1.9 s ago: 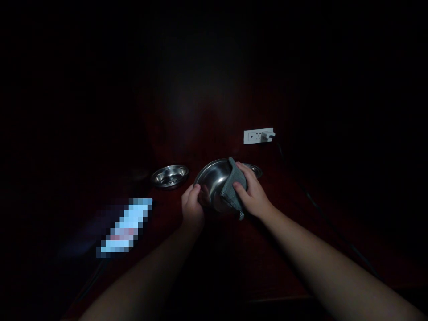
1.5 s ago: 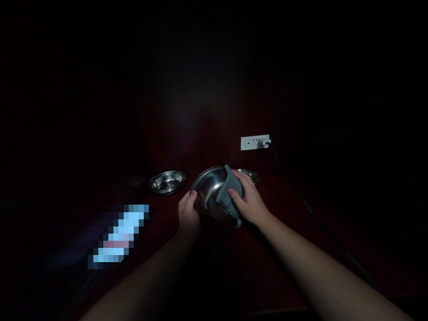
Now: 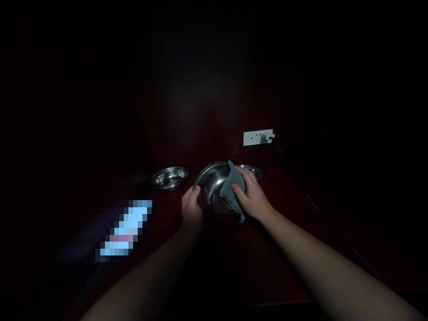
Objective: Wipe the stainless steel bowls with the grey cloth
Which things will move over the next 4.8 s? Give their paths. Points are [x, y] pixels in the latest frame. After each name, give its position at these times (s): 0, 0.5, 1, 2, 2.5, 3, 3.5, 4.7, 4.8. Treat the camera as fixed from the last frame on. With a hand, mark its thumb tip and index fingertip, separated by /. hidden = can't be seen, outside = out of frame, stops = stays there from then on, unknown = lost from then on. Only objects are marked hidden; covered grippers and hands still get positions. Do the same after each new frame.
left hand: [199, 186]/[204, 188] [197, 185]/[203, 186] [202, 188]/[207, 189] [203, 189]/[207, 195] [204, 188]/[207, 195] [205, 188]/[208, 195] stops
right hand: [233, 186]/[234, 167] [234, 185]/[240, 166] [235, 185]/[241, 166] [237, 182]/[240, 165] [235, 184]/[242, 169] [239, 182]/[240, 168] [240, 181]/[240, 173] [230, 192]/[237, 174] [230, 191]/[237, 175]

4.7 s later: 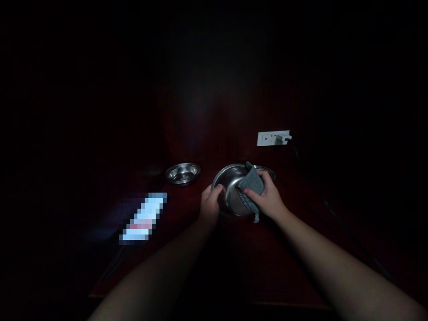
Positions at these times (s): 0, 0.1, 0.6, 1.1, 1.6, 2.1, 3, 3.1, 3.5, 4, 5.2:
left hand: [222, 185]/[222, 193] [222, 185]/[222, 192] [222, 186]/[222, 193] [221, 185]/[221, 194] [222, 186]/[223, 194] [217, 184]/[220, 190] [225, 185]/[221, 178] [225, 186]/[220, 175] [224, 183]/[224, 183] [213, 180]/[220, 182] [219, 183]/[220, 192]
right hand: [244, 190]/[252, 174] [244, 190]/[251, 174] [253, 182]/[253, 173] [250, 183]/[251, 171] [248, 188]/[250, 169] [248, 185]/[251, 168] [253, 178]/[255, 165] [251, 180]/[256, 162] [243, 194]/[248, 165] [244, 194]/[250, 163] [243, 202]/[248, 166]

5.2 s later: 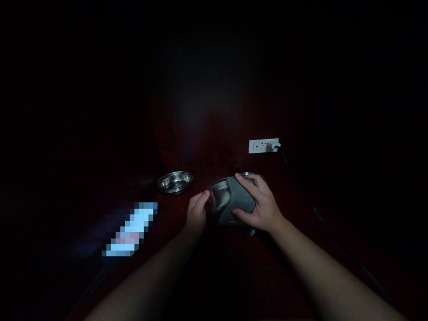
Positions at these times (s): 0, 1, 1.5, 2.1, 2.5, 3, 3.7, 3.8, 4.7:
grey cloth: [237, 201] [244, 197] [243, 193] stops
left hand: [209, 192]/[211, 201] [202, 190]/[209, 184] [208, 189]/[213, 184] [209, 190]/[215, 187] [208, 190]/[213, 188] [208, 191]/[212, 192] [211, 192]/[214, 198] [211, 192]/[214, 199] [208, 191]/[213, 190]
right hand: [233, 211]/[237, 175] [241, 198]/[247, 173] [243, 192]/[252, 175] [244, 188]/[247, 181] [243, 189]/[245, 179] [242, 190]/[246, 179] [245, 188]/[247, 181] stops

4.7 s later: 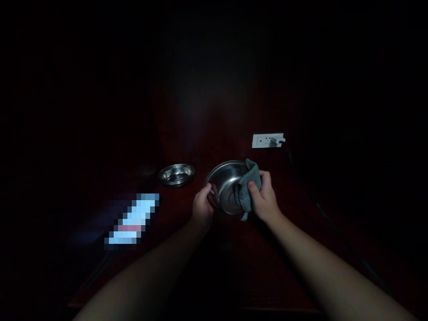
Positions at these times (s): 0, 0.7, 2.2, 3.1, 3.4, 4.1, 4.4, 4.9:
large stainless steel bowl: [229, 187] [232, 187] [232, 186] [231, 191] [230, 188] [230, 200] [229, 193] [227, 187]
grey cloth: [248, 186] [251, 186] [250, 186] [248, 189] [248, 188] [236, 199] [245, 194] [249, 189]
left hand: [210, 184]/[215, 183] [215, 185]/[218, 191] [217, 187]/[219, 192] [209, 183]/[216, 184] [212, 184]/[215, 189] [215, 186]/[214, 199] [204, 182]/[208, 185] [199, 181]/[211, 176]
right hand: [249, 182]/[253, 176] [251, 182]/[257, 174] [247, 185]/[256, 172] [246, 189]/[253, 173] [246, 187]/[253, 173] [232, 214]/[237, 184] [239, 203]/[250, 175] [245, 193]/[255, 172]

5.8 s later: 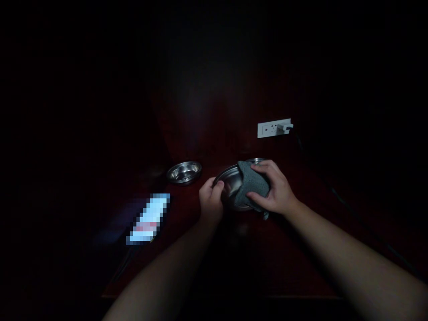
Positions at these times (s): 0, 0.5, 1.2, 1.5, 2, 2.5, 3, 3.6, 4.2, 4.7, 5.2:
large stainless steel bowl: [238, 187] [239, 186] [241, 177] [245, 183] [244, 185] [246, 185] [244, 182] stops
grey cloth: [252, 185] [254, 184] [259, 177] [257, 180] [260, 182] [264, 179] [266, 175] [268, 174] stops
left hand: [223, 183]/[225, 188] [213, 177]/[216, 177] [223, 178]/[226, 181] [231, 183]/[233, 186] [230, 183]/[236, 189] [235, 187]/[240, 190] [231, 185]/[236, 190] [229, 184]/[232, 190] stops
right hand: [248, 195]/[251, 168] [249, 193]/[256, 165] [253, 185]/[262, 161] [252, 192]/[257, 165] [253, 191]/[261, 166] [261, 181]/[268, 164] [266, 177]/[270, 162] [270, 173]/[270, 160] [274, 168]/[269, 162] stops

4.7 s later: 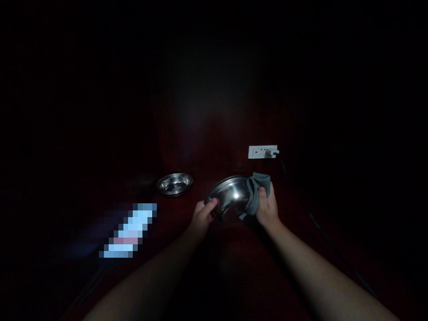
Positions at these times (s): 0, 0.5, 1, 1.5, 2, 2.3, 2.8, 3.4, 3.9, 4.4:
grey cloth: [257, 192] [257, 192] [253, 194] [248, 197] [246, 195] [245, 198] [247, 198] [246, 197] [244, 198] [248, 196]
left hand: [217, 199]/[220, 205] [217, 199]/[220, 204] [219, 198]/[222, 205] [219, 199]/[221, 206] [227, 205]/[222, 211] [229, 207]/[224, 210] [229, 210]/[223, 212] [228, 208]/[221, 213] [225, 205]/[217, 213] [226, 203]/[226, 208]
right hand: [262, 188]/[256, 182] [261, 188]/[256, 182] [251, 196]/[257, 182] [238, 204]/[253, 181] [240, 200]/[250, 178] [241, 197]/[246, 179] [246, 192]/[243, 187] [245, 192]/[242, 186] [241, 194]/[242, 183] [246, 195]/[258, 172]

